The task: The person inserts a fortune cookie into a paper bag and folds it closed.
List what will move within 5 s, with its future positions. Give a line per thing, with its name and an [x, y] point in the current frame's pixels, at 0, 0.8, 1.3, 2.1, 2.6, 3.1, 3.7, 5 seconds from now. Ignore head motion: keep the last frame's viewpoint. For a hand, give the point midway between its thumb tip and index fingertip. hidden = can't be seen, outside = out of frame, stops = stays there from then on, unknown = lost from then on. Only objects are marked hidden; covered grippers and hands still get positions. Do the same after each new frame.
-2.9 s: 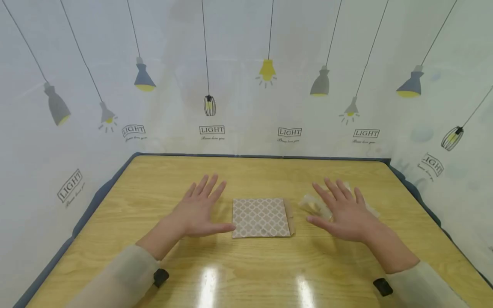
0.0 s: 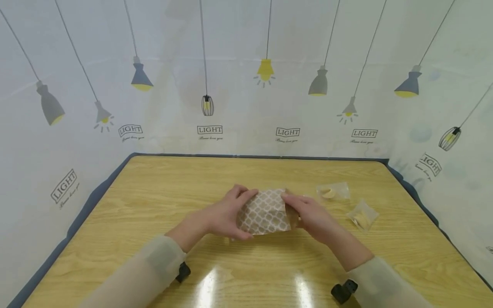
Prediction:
patterned brown paper bag: [264, 212] [258, 207] [261, 209] [258, 206] stops
wrapped fortune cookie: [311, 207] [311, 207] [311, 207] [311, 207] [311, 207] [311, 207] [311, 208] [290, 192]
right hand: [278, 197] [275, 200] [274, 202] [286, 198] [309, 196] [309, 202] [307, 209] [294, 189]

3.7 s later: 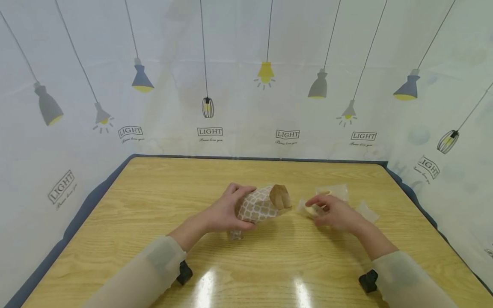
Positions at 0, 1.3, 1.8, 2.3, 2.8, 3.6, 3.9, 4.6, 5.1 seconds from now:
wrapped fortune cookie: [311, 210] [290, 195] [282, 201] hidden hidden hidden hidden hidden hidden
right hand: [306, 210] [294, 191] [288, 196] [279, 200] [275, 204] stops

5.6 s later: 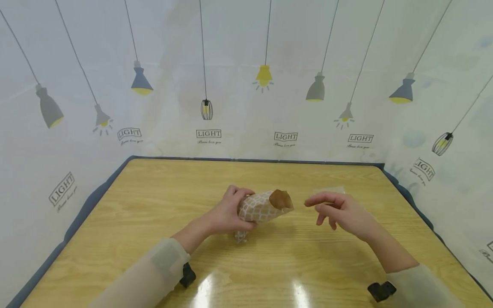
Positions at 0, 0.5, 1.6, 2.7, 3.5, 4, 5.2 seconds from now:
wrapped fortune cookie: [360, 219] [360, 219] [356, 223] [305, 192] [291, 200] [282, 199] hidden
right hand: [308, 202] [353, 205] [348, 221] [306, 190] [298, 196] [285, 197] [277, 209]

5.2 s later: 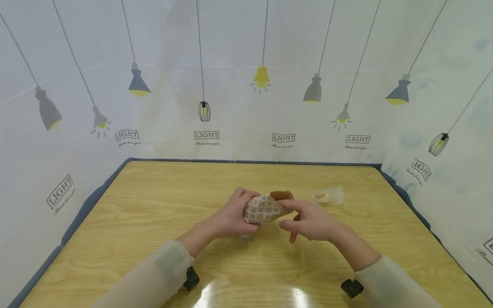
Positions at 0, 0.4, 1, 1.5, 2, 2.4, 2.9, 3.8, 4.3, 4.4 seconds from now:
wrapped fortune cookie: [328, 196] [328, 196] [328, 196] [328, 196] [328, 196] [328, 196] [328, 196] [326, 202] [312, 193] [305, 193]
right hand: [275, 210] [272, 211] [275, 203] [273, 207] [283, 214] [292, 212] [327, 188] [322, 202] [316, 193] [311, 192]

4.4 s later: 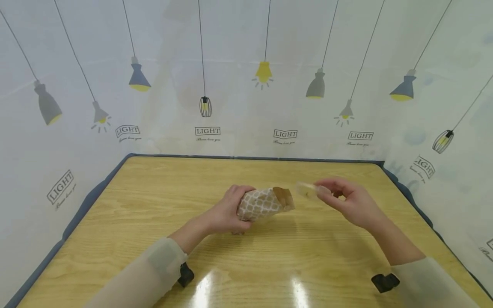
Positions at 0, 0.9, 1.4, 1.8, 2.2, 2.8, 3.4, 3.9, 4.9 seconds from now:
left hand: [255, 205] [259, 206] [256, 204] [256, 203] [257, 203] [260, 204] [259, 201] [261, 196] [268, 201]
right hand: [313, 190] [285, 199] [283, 198] [276, 205] [274, 207] [272, 206] [273, 203] [281, 202] [277, 208]

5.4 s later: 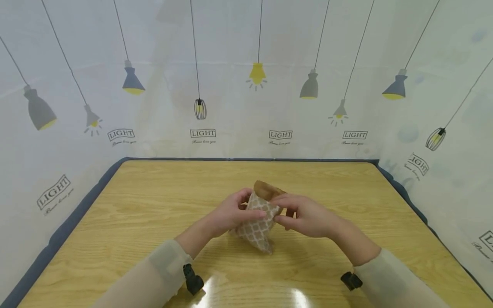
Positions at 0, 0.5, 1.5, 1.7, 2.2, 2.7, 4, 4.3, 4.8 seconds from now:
patterned brown paper bag: [260, 216] [261, 205] [264, 211] [265, 209] [266, 209] [266, 210] [267, 219] [267, 225] [266, 227]
left hand: [264, 202] [261, 194] [261, 194] [261, 192] [260, 190] [257, 190] [256, 192] [256, 197] [258, 198]
right hand: [269, 211] [275, 193] [271, 194] [272, 194] [275, 195] [276, 194] [278, 195] [277, 199] [274, 198]

